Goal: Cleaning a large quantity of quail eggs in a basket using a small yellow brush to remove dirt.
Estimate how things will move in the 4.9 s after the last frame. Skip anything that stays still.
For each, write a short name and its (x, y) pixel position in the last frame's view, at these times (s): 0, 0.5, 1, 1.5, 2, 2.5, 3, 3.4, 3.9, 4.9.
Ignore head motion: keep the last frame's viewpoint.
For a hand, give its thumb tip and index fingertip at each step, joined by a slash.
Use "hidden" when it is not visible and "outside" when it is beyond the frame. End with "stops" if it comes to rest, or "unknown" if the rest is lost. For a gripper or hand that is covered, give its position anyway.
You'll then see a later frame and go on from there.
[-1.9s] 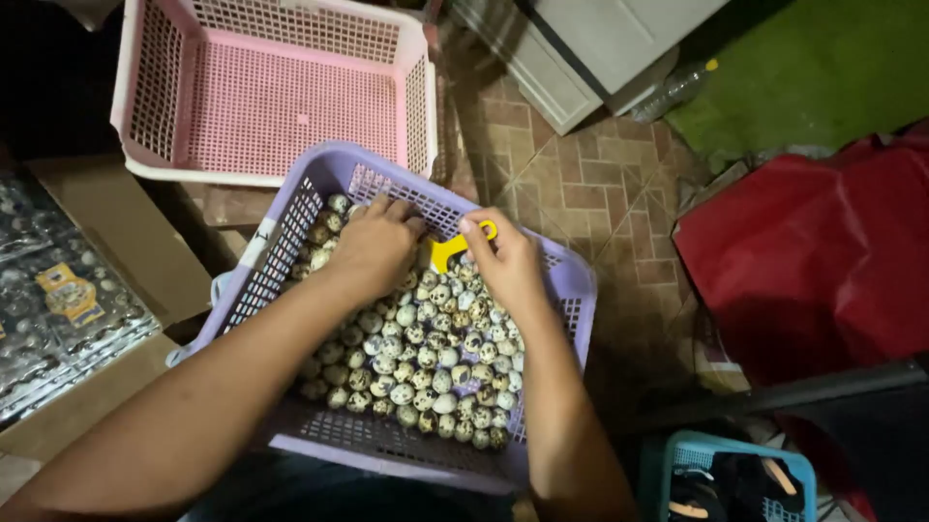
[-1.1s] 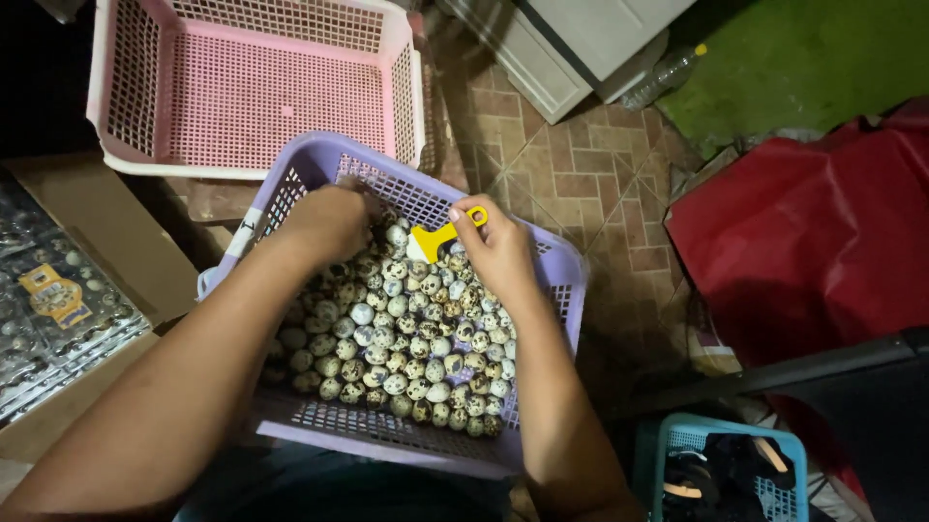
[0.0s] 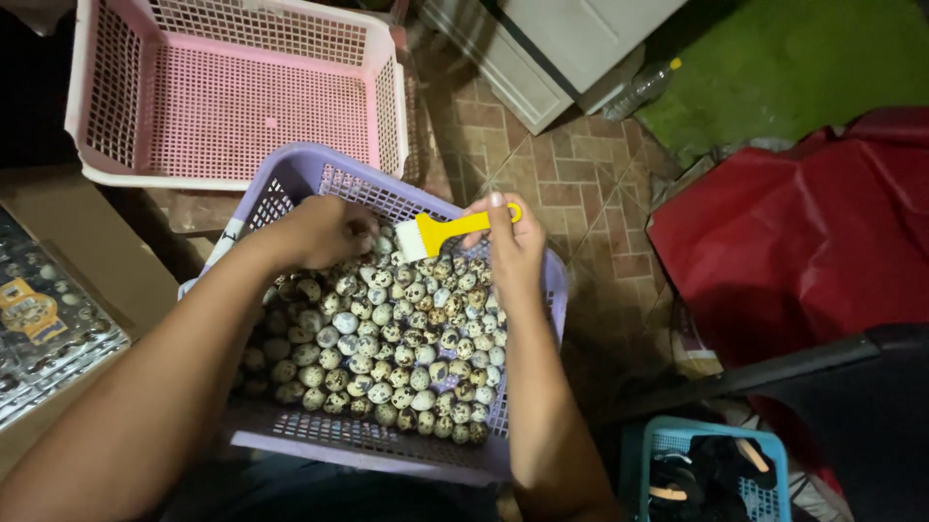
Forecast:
small yellow brush: (447, 231) (447, 238) (472, 232) (439, 227) (455, 236) (454, 241) (453, 246) (456, 247) (453, 243) (450, 235)
left hand: (372, 251)/(374, 244) (333, 229)/(337, 220) (382, 183)/(397, 205) (373, 199)/(393, 208) (354, 219)/(359, 199) (354, 253)/(362, 230) (366, 243)/(368, 233) (354, 267)/(357, 271) (345, 261)/(352, 264) (382, 273)/(387, 257)
right hand: (498, 196)/(477, 208) (485, 206)/(471, 219) (539, 199)/(504, 218) (502, 196)/(474, 210) (500, 195)/(479, 215) (491, 201)/(473, 220) (487, 208)/(471, 226) (488, 208)/(471, 225) (485, 203)/(469, 221) (521, 199)/(490, 216)

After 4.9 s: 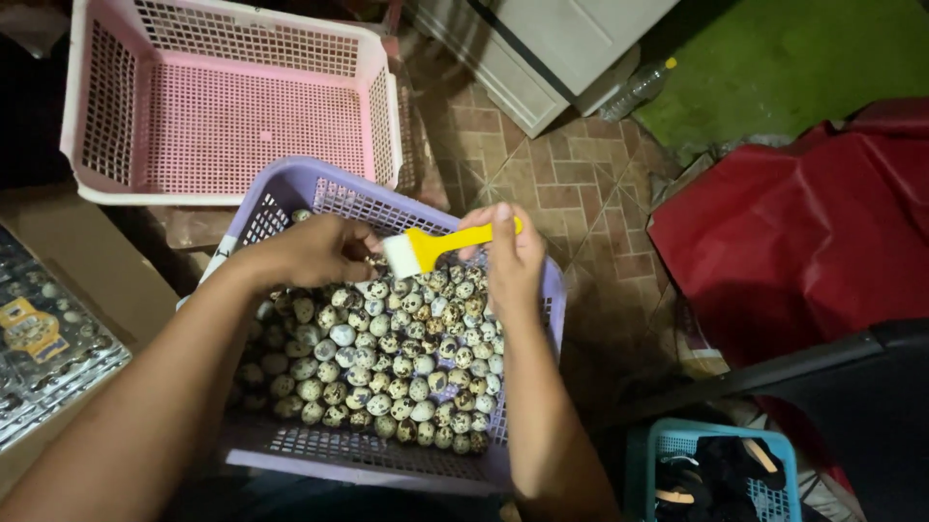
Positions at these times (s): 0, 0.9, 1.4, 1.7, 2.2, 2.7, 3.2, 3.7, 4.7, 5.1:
small yellow brush: (441, 244) (457, 245) (459, 245) (459, 247) (463, 244) (481, 263) (481, 258) (462, 245) (487, 238) (489, 238)
left hand: (375, 284)/(380, 267) (362, 287)/(381, 261) (372, 305)/(388, 283) (385, 318)/(415, 291) (415, 309)/(416, 291) (425, 312)/(428, 286) (423, 263)/(428, 267) (392, 206)/(437, 239) (414, 223)/(439, 258) (419, 245)/(432, 254)
right hand: (511, 206)/(481, 224) (505, 201)/(482, 222) (506, 203)/(483, 223) (505, 205)/(483, 224) (510, 204)/(487, 222) (523, 204)/(498, 232) (528, 204)/(504, 235) (535, 201)/(502, 222) (562, 203)/(526, 219) (567, 200)/(530, 220)

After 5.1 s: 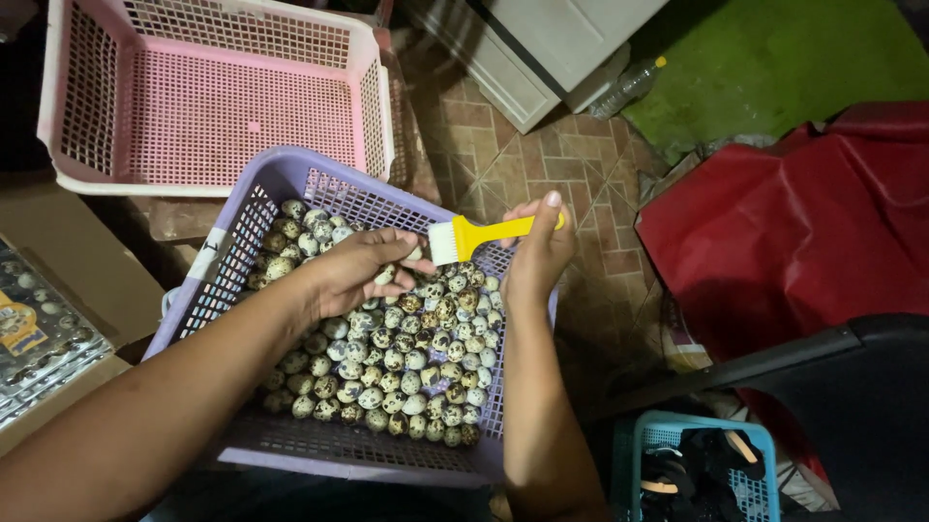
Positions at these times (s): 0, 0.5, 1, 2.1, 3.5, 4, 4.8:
small yellow brush: (483, 233) (480, 235) (476, 239) (479, 237) (457, 242) (468, 247) (443, 272)
left hand: (412, 240)/(425, 249) (419, 237)/(411, 243) (377, 288)/(385, 274) (378, 242)/(394, 222) (361, 249)/(367, 223) (393, 261)/(395, 257) (405, 313)/(416, 298)
right hand: (561, 196)/(524, 215) (549, 196)/(516, 216) (542, 195)/(510, 218) (546, 193)/(512, 216) (504, 194)/(481, 217) (512, 200)/(485, 222) (447, 211)/(446, 247)

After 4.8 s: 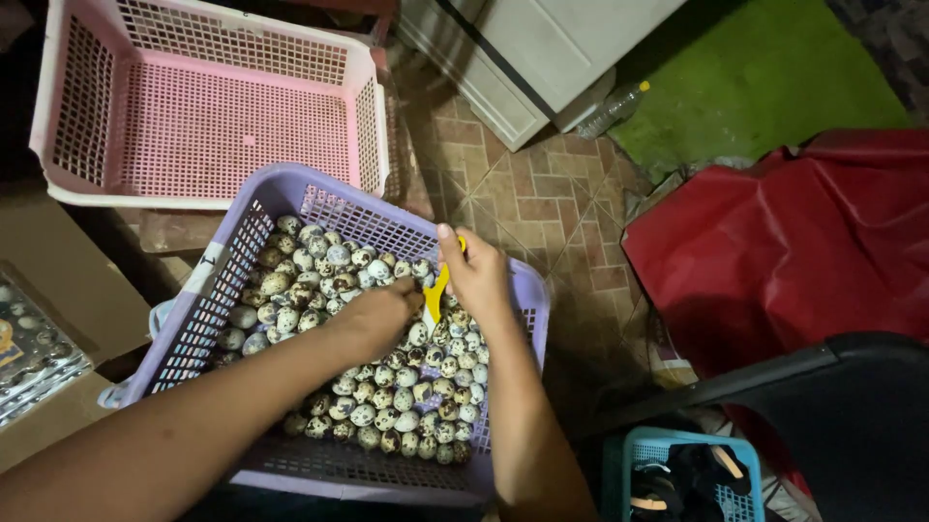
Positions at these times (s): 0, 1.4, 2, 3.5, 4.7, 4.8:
small yellow brush: (438, 287) (436, 304) (449, 274) (460, 267) (472, 252) (471, 247)
left hand: (399, 327)/(410, 312) (380, 349)/(405, 335) (407, 322)/(417, 311) (388, 325)/(400, 295) (407, 291)/(417, 270) (401, 275)/(402, 257)
right hand: (444, 227)/(442, 263) (425, 248)/(432, 273) (471, 223)/(459, 251) (500, 216)/(479, 242) (535, 217)/(504, 235) (544, 219)/(511, 234)

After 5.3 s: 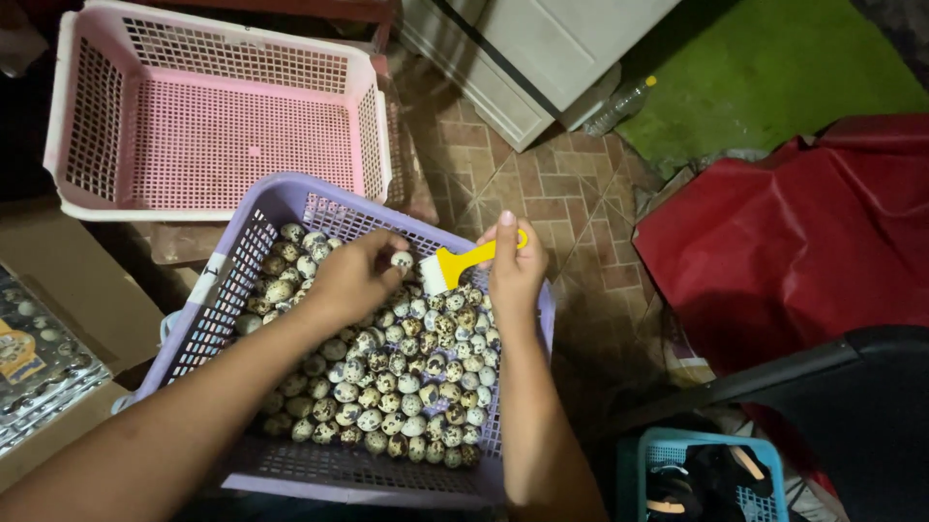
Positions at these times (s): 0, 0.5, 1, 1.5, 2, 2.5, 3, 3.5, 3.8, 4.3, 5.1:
left hand: (404, 286)/(406, 260) (389, 287)/(394, 272) (364, 355)/(370, 351) (379, 308)/(382, 298) (383, 307)/(384, 287) (373, 288)/(375, 262) (364, 287)/(378, 269) (364, 295)/(377, 279) (363, 297)/(373, 289) (397, 339)/(402, 343) (399, 341)/(434, 329)
right hand: (512, 216)/(488, 240) (479, 222)/(468, 251) (481, 222)/(469, 249) (507, 216)/(485, 243) (500, 218)/(478, 242) stops

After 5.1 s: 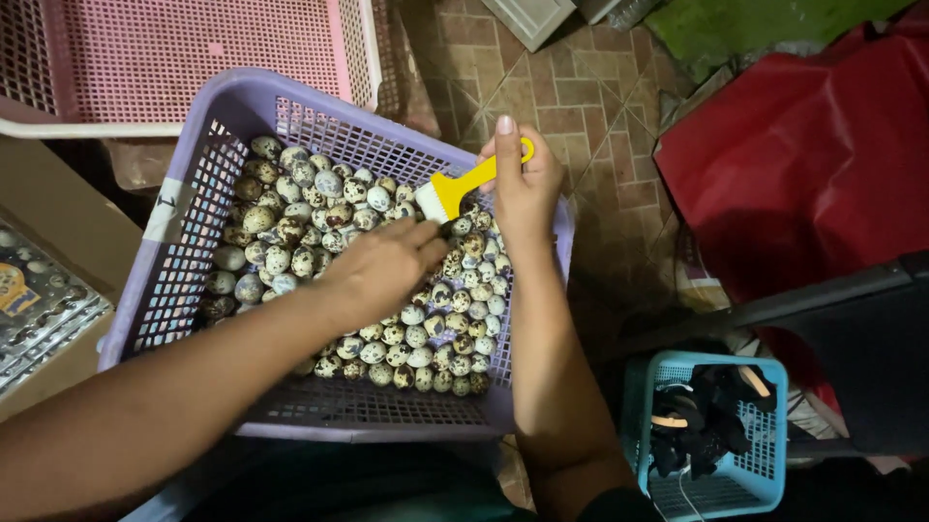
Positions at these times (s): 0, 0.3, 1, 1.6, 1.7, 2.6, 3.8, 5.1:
small yellow brush: (464, 184) (471, 185) (480, 177) (483, 177) (464, 183) (489, 177) (481, 217) (479, 205)
left hand: (401, 270)/(440, 256) (453, 307)/(472, 265) (426, 278)/(442, 268) (373, 146)/(426, 178) (374, 150)/(430, 185) (423, 225)/(432, 207) (432, 295)/(454, 276) (441, 302)/(467, 296)
right hand: (510, 120)/(488, 154) (505, 126)/(488, 154) (515, 122)/(496, 156) (575, 120)/(527, 150) (536, 122)/(497, 157) (541, 122)/(509, 155) (476, 138)/(487, 181) (489, 128)/(479, 164)

